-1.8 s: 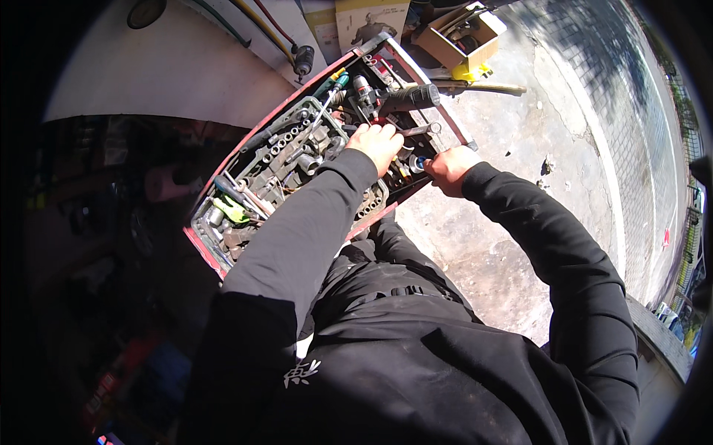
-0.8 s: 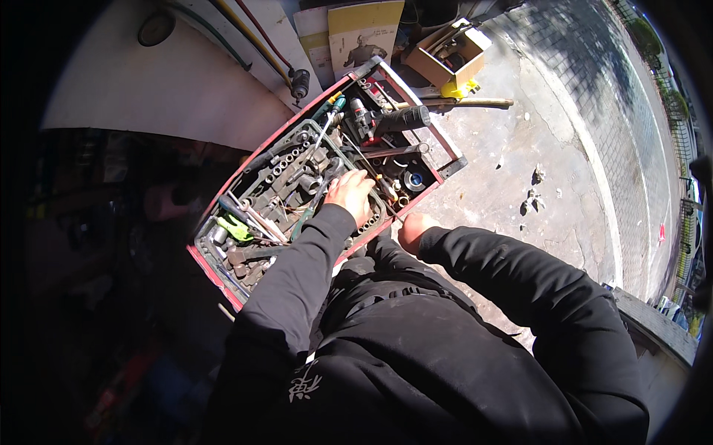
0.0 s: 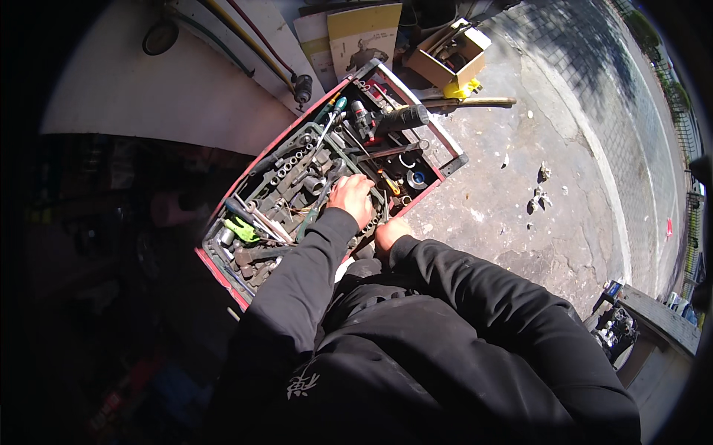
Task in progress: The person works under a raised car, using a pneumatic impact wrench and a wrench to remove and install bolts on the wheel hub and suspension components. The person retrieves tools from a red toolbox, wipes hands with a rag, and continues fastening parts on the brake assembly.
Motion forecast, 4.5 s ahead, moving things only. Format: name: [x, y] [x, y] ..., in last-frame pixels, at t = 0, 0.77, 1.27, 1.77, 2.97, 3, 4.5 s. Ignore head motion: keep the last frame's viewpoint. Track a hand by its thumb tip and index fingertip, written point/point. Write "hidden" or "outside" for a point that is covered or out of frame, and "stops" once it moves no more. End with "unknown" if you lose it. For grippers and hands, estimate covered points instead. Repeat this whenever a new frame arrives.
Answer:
large steel combination wrench: [394, 150] [382, 152] [364, 160] [361, 230] [168, 378] [170, 373] [136, 367]
green-handled screwdriver: [387, 214] [409, 211] [407, 233] [419, 189] hidden hidden hidden
left hand: [364, 197]/[370, 183] [378, 167]/[384, 168] [379, 166]/[379, 168] [379, 207]/[386, 220] [218, 366]/[214, 366] [219, 365]/[216, 364] [159, 360]/[161, 357]
right hand: [379, 247]/[385, 238] [404, 227]/[414, 224] [416, 254]/[423, 245] [428, 217]/[431, 198] [254, 295]/[246, 284] [250, 301]/[241, 291] [151, 295]/[151, 288]

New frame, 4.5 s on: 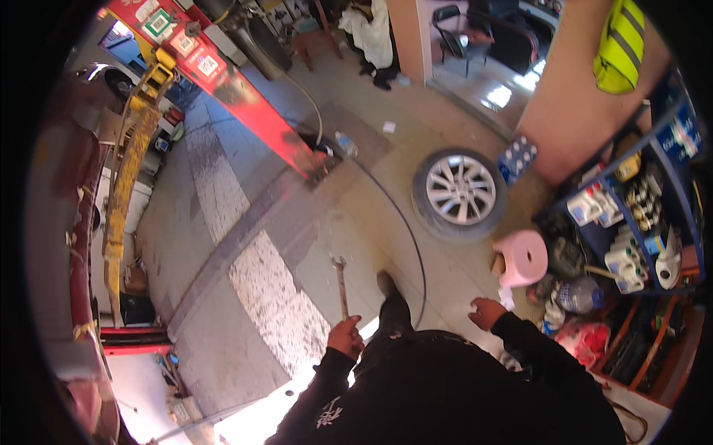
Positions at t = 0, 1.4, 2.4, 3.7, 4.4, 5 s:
large steel combination wrench: [343, 298] [316, 59] [352, 81] [324, 29] [325, 30] [315, 26]
black rag: [383, 76] [383, 76] [378, 77] [320, 15] stops
left hand: [354, 318]/[358, 319] [321, 61]/[322, 63] [357, 69]/[359, 75] [330, 30]/[331, 33] [345, 23]/[343, 25] [327, 30]/[340, 24]
right hand: [470, 316]/[475, 307] [384, 62]/[387, 62] [385, 81]/[386, 81] [328, 30]/[323, 29] [305, 13]/[310, 20] [315, 19]/[317, 27]

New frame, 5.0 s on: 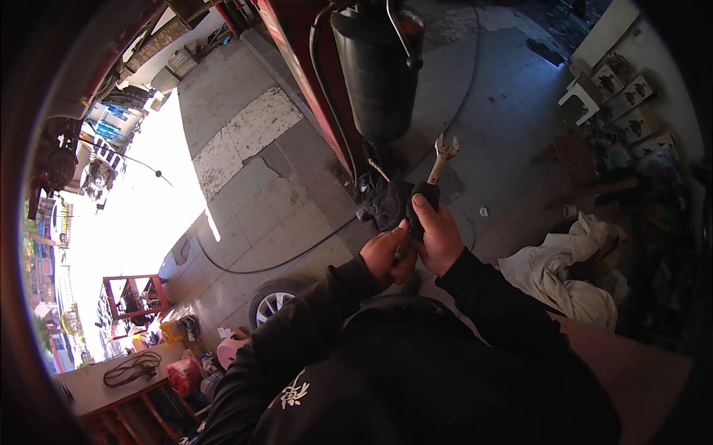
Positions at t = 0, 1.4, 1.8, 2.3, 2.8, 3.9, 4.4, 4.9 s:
large steel combination wrench: [429, 189] [265, 327] [253, 323] [238, 307] [141, 258] hidden [47, 168] hidden
black rag: [394, 205] [315, 202] [289, 184] hidden hidden hidden hidden hidden
left hand: [397, 219]/[419, 250] [270, 325]/[279, 332] [264, 325]/[260, 322] [239, 302]/[247, 304] [143, 257]/[142, 257] unknown
right hand: [423, 194]/[411, 196] [306, 166]/[311, 160] [295, 151]/[297, 139] [231, 184]/[233, 176] [146, 157]/[149, 149] [67, 130]/[66, 134] [68, 124]/[66, 132] [74, 116]/[70, 126]

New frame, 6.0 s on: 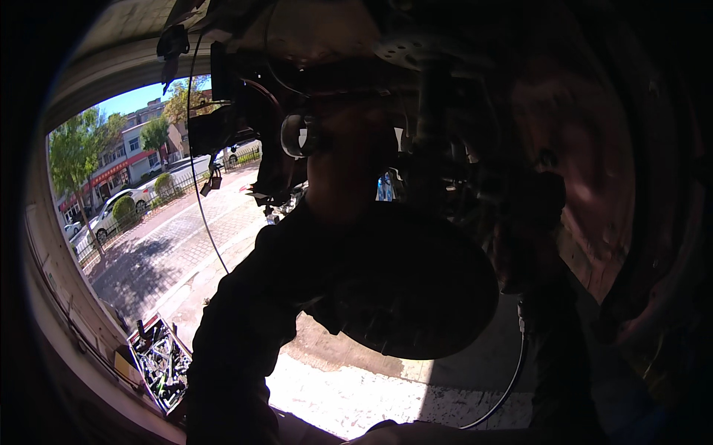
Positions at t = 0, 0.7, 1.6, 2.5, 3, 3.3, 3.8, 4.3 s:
large steel combination wrench: [334, 145] [349, 144] [344, 126] [324, 144] [311, 151] [315, 147] [180, 265] [480, 399]
pneumatic impact wrench: [521, 202] [524, 203] [519, 206] [524, 217] [506, 245] [502, 239] [524, 264] [540, 403]
left hand: [366, 129]/[373, 137] [362, 112]/[374, 131] [405, 164]/[410, 159] [383, 172]/[382, 168] [376, 197]/[378, 194] [381, 196]/[380, 190] [249, 233]/[253, 223] [332, 421]/[338, 416]
right hand: [526, 221]/[498, 232] [520, 225]/[512, 231] [519, 228]/[507, 233] [517, 242]/[495, 245] [498, 279]/[477, 280] [490, 272]/[475, 270] [513, 296]/[488, 289] [494, 425]/[500, 396]

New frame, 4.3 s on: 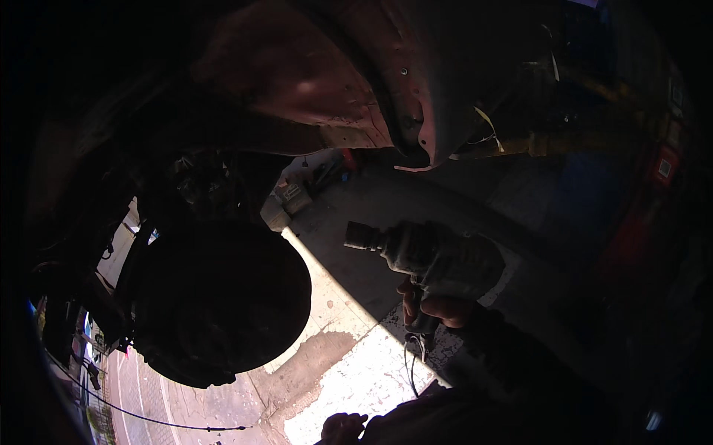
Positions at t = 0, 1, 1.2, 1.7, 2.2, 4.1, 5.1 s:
large steel combination wrench: [338, 328] [526, 158] [520, 142] [515, 142] [502, 193] [89, 243] [96, 292]
pneumatic impact wrench: [435, 258] [659, 244] [662, 249] [661, 242] [638, 235] [281, 184] [284, 196]
left hand: [353, 425]/[350, 418] [518, 129]/[519, 114] [521, 119]/[521, 110] [521, 123]/[525, 119] [541, 166]/[536, 160] [143, 243]/[144, 242] [155, 247]/[154, 238]
right hand: [421, 310]/[398, 288] [647, 274]/[638, 254] [648, 279]/[641, 256] [650, 265]/[642, 243] [630, 275]/[621, 247] [296, 220]/[282, 225] [304, 230]/[284, 227]

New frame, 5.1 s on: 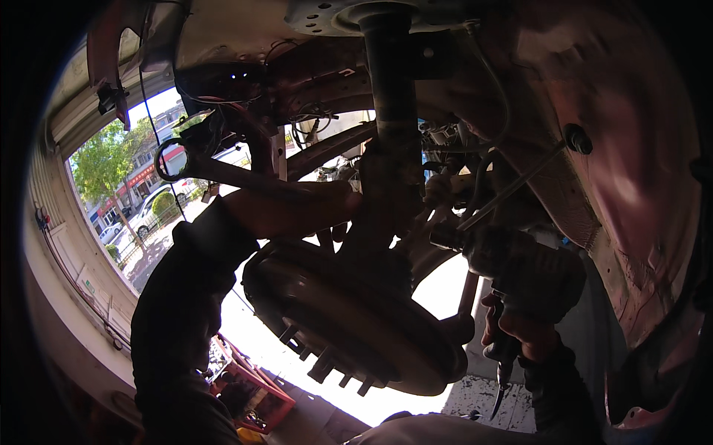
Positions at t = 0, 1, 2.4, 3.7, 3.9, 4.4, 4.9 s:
large steel combination wrench: [247, 180] [257, 171] [260, 171] [246, 165] [217, 165] [211, 399] [233, 441]
pneumatic impact wrench: [518, 270] [507, 256] [509, 252] [519, 256] [533, 266] [562, 417] [286, 394]
left hand: [350, 200]/[362, 179] [333, 176]/[351, 179] [347, 211]/[362, 193] [349, 185]/[355, 189] [321, 162]/[331, 164] [229, 351]/[231, 343] [251, 412]/[253, 408]
right hand: [499, 323]/[489, 295] [484, 312]/[476, 289] [486, 313]/[478, 293] [501, 307]/[479, 290] [514, 311]/[491, 298] [494, 423]/[505, 389] [265, 396]/[269, 376]

